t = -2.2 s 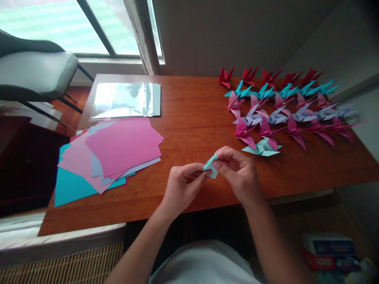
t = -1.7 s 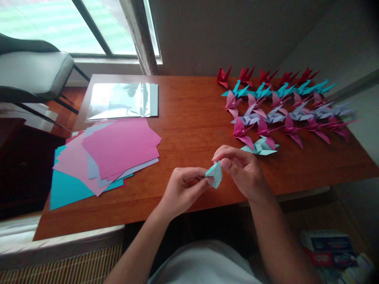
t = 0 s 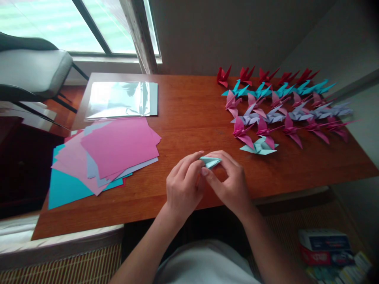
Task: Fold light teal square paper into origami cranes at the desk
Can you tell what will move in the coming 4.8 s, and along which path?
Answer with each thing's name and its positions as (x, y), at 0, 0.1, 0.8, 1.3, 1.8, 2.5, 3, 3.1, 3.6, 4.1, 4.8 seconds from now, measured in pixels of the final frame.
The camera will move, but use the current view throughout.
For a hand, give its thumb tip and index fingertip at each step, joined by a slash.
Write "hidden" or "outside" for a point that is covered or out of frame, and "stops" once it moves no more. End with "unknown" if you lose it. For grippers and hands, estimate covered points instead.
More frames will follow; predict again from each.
left hand: (202, 169)/(208, 165) (204, 170)/(209, 165) (216, 177)/(213, 173) (213, 173)/(205, 173) (212, 176)/(208, 174) (205, 171)/(206, 172) (212, 174)/(207, 173) (214, 174)/(208, 173) (213, 174)/(207, 173) (213, 173)/(206, 171) (212, 173)/(211, 177)
right hand: (201, 169)/(202, 164) (204, 167)/(201, 165) (209, 170)/(206, 162) (215, 161)/(214, 152) (227, 158)/(225, 159) (221, 160)/(222, 162) (220, 157)/(220, 161) (220, 156)/(220, 161) (220, 154)/(221, 160) (220, 153)/(220, 156) (211, 162)/(216, 168)

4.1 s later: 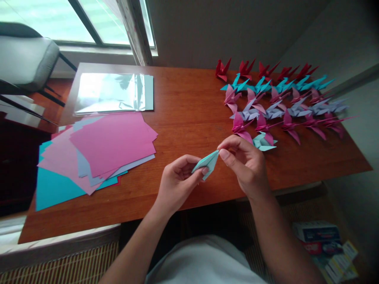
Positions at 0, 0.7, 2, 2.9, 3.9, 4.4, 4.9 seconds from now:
left hand: (213, 170)/(205, 169) (211, 170)/(209, 174) (209, 170)/(205, 173) (205, 168)/(209, 168) (205, 166)/(205, 160) (200, 165)/(203, 165) (201, 168)/(206, 165)
right hand: (220, 150)/(220, 153) (210, 159)/(215, 165) (211, 162)/(212, 163) (211, 159)/(213, 166) (209, 162)/(208, 166) (211, 164)/(207, 168) (212, 164)/(211, 167)

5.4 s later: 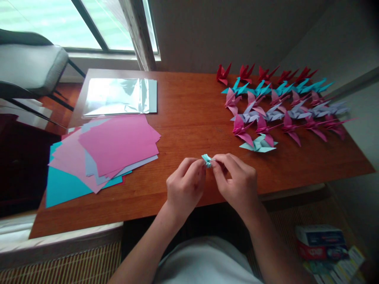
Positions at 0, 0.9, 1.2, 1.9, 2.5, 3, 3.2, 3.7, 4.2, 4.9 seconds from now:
light teal origami crane: (207, 161) (206, 164) (208, 159) (210, 168) (214, 175) (209, 169) (211, 169) (217, 179) (209, 167) (215, 182)
left hand: (202, 167)/(207, 166) (205, 165)/(203, 166) (200, 162)/(197, 162) (210, 171)/(210, 177) (214, 177)/(209, 188) (206, 170)/(206, 180) (206, 171)/(205, 181) (217, 180)/(208, 193) (204, 169)/(206, 177) (208, 184)/(198, 192)
right hand: (215, 163)/(212, 166) (216, 168)/(214, 168) (230, 151)/(227, 155) (218, 165)/(219, 153) (217, 176)/(220, 186) (217, 168)/(211, 175) (219, 169)/(215, 178) (219, 175)/(224, 184) (222, 164)/(218, 171) (230, 173)/(228, 184)

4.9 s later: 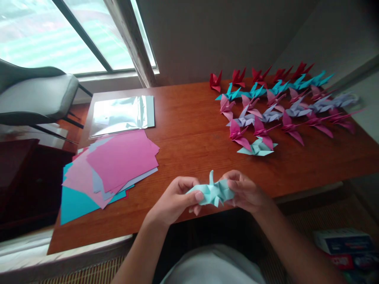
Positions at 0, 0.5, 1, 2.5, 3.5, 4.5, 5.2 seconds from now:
light teal origami crane: (212, 192) (216, 193) (219, 201) (215, 212) (212, 182) (212, 197) (213, 187)
left hand: (204, 196)/(197, 204) (202, 208)/(196, 219) (196, 202)/(198, 220) (202, 220)/(194, 223) (198, 188)/(205, 189) (206, 199)/(206, 205) (209, 190)/(203, 194)
right hand: (227, 182)/(227, 193) (239, 182)/(234, 193) (247, 197)/(245, 205) (239, 211)/(242, 213) (227, 180)/(220, 182) (220, 195)/(222, 201) (219, 182)/(221, 191)

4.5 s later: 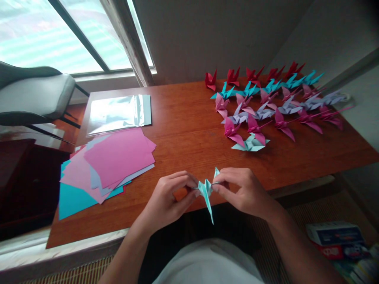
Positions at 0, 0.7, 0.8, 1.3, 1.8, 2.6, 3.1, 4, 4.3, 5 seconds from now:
light teal origami crane: (206, 190) (207, 180) (208, 186) (205, 187) (203, 187) (203, 187) (205, 186) (205, 185) (206, 191) (206, 201)
left hand: (199, 192)/(199, 198) (202, 183)/(198, 187) (204, 189)/(197, 194) (201, 189)/(195, 193) (196, 185)/(194, 194) (193, 189)/(200, 182) (198, 187)/(197, 177) (200, 190)/(199, 181) (203, 195)/(199, 199) (197, 208)/(193, 209)
right hand: (213, 188)/(215, 193) (212, 176)/(215, 185) (211, 180)/(218, 189) (209, 183)/(218, 189) (208, 185)/(216, 192) (211, 190)/(223, 197) (213, 182)/(222, 190) (213, 184)/(217, 189) (210, 188)/(212, 192) (218, 200)/(221, 202)

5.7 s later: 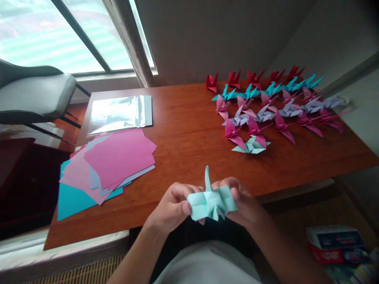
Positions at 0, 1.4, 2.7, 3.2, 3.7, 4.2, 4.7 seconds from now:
light teal origami crane: (211, 202) (204, 204) (205, 210) (206, 176) (197, 176) (204, 189) (206, 194)
left hand: (191, 208)/(188, 220) (173, 204)/(178, 221) (191, 216)/(188, 225) (183, 176)/(184, 168) (190, 177)/(191, 177) (201, 183)/(200, 183) (203, 186)/(202, 186)
right hand: (234, 191)/(230, 207) (236, 197)/(232, 215) (223, 203)/(221, 209) (223, 179)/(220, 181) (209, 184)/(200, 187) (210, 176)/(209, 177) (213, 176)/(213, 176)

